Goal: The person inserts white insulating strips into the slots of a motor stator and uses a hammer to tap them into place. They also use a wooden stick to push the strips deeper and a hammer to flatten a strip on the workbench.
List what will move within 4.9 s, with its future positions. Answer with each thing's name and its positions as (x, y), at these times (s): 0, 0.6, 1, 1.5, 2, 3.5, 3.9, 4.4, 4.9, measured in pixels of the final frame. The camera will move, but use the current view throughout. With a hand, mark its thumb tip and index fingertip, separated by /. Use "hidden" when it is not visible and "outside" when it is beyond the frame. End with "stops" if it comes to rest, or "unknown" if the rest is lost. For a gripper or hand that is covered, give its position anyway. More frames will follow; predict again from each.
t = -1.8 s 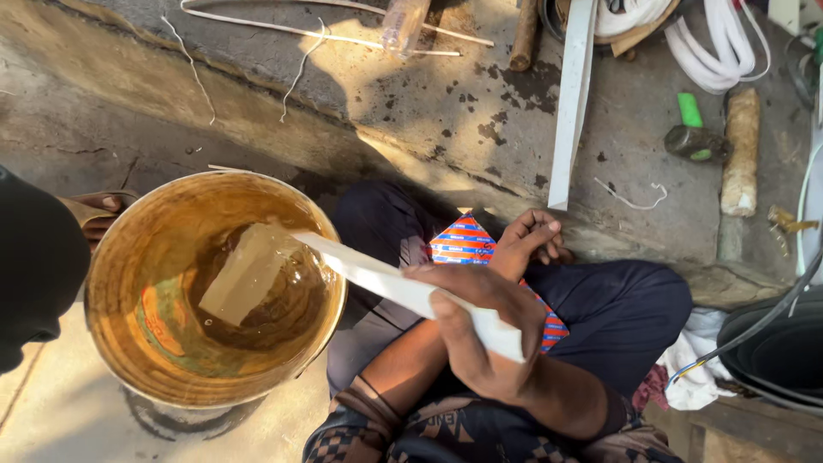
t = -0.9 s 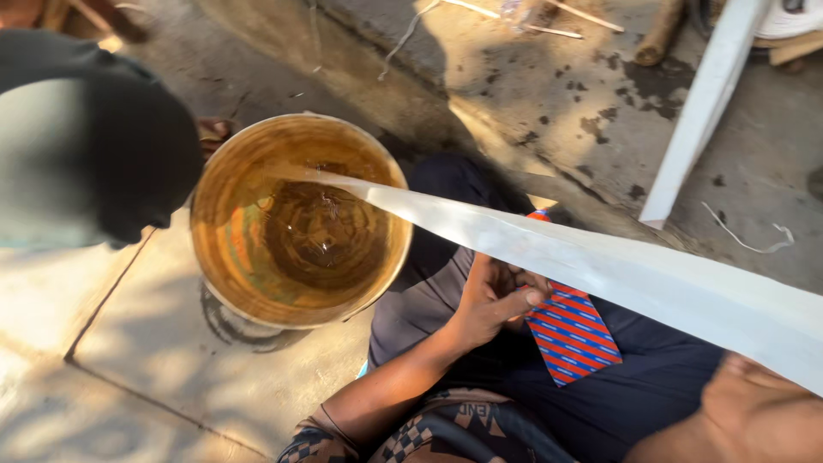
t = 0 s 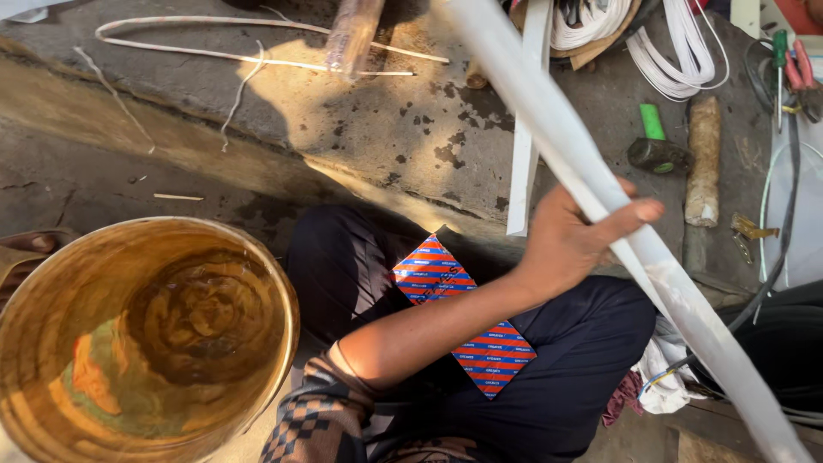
wide white insulating strip: (624, 231) (412, 293) outside hidden hidden (107, 146) stops
folded white insulating strip: (527, 122) (527, 122) (527, 122) (527, 122) (527, 122) (533, 94) (532, 120) (534, 114) (534, 111)
hammer with green handle: (656, 144) (656, 144) (656, 144) (656, 144) (656, 144) (512, 110) (523, 65) (545, 79) (592, 13)
left hand: (645, 209)/(633, 209) (419, 327)/(421, 278) (312, 349)/(357, 310) (377, 279)/(384, 273) (436, 272)/(425, 253) (559, 168)/(557, 156) (563, 163)/(543, 135) stops

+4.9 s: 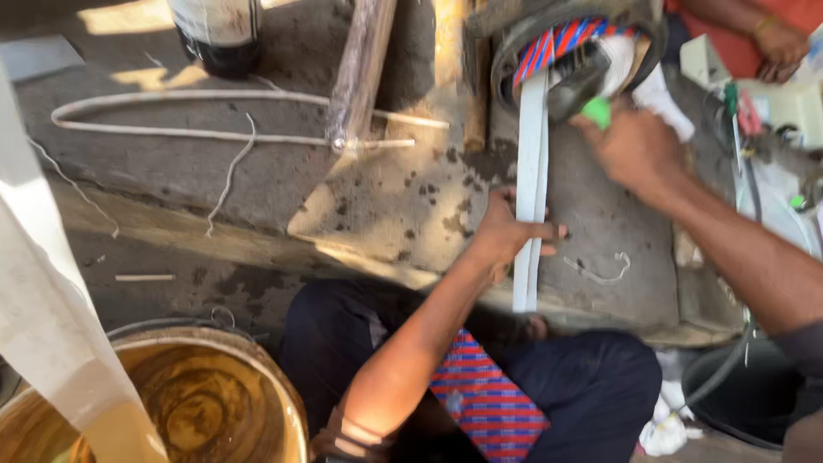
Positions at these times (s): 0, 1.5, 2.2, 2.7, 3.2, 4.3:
folded white insulating strip: (531, 186) (531, 193) (581, 258) (602, 287) (600, 261) (613, 299)
hammer with green handle: (588, 100) (593, 133) (573, 151) (550, 121) (571, 69) (635, 191)
left hand: (563, 236)/(530, 201) (566, 228)/(529, 180) (629, 314)/(597, 290) (657, 340)/(615, 318) (662, 340)/(614, 314) (687, 453)/(636, 411)
right hand: (568, 139)/(605, 134) (606, 156)/(646, 136) (587, 166)/(619, 152) (560, 144)/(586, 121) (568, 123)/(601, 109) (635, 196)/(666, 188)

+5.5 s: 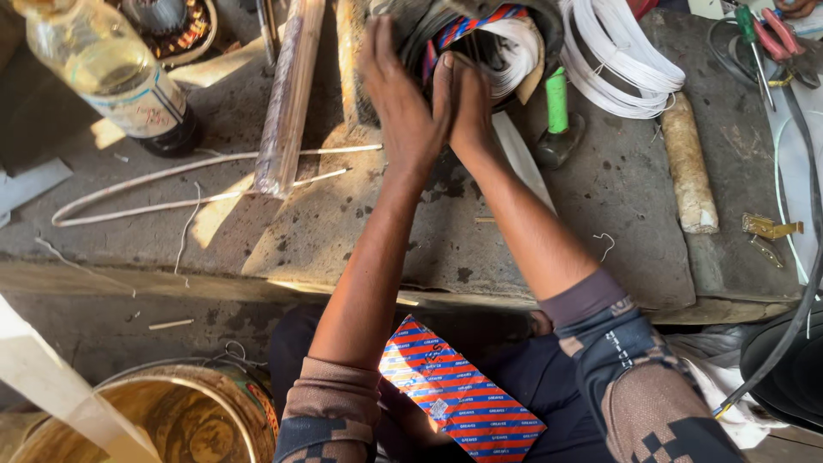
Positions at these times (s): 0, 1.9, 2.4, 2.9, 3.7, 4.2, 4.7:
hammer with green handle: (558, 122) (507, 104) (486, 68) (520, 121) (511, 114) (500, 59) (505, 118)
motor stator with white coils: (486, 45) hidden (517, 45) (511, 45) (512, 36) (490, 40) (512, 36)
right hand: (438, 62)/(439, 75) (511, 125)/(538, 100) (501, 93)/(540, 72) (523, 88)/(554, 59) (535, 94)/(558, 70) (521, 87)/(558, 61) (516, 99)/(546, 72)

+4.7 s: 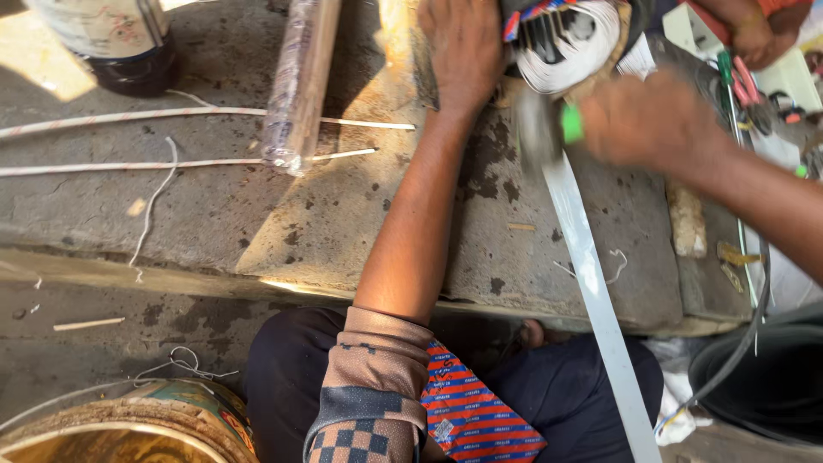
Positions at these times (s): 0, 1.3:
hammer with green handle: (556, 126) (542, 107)

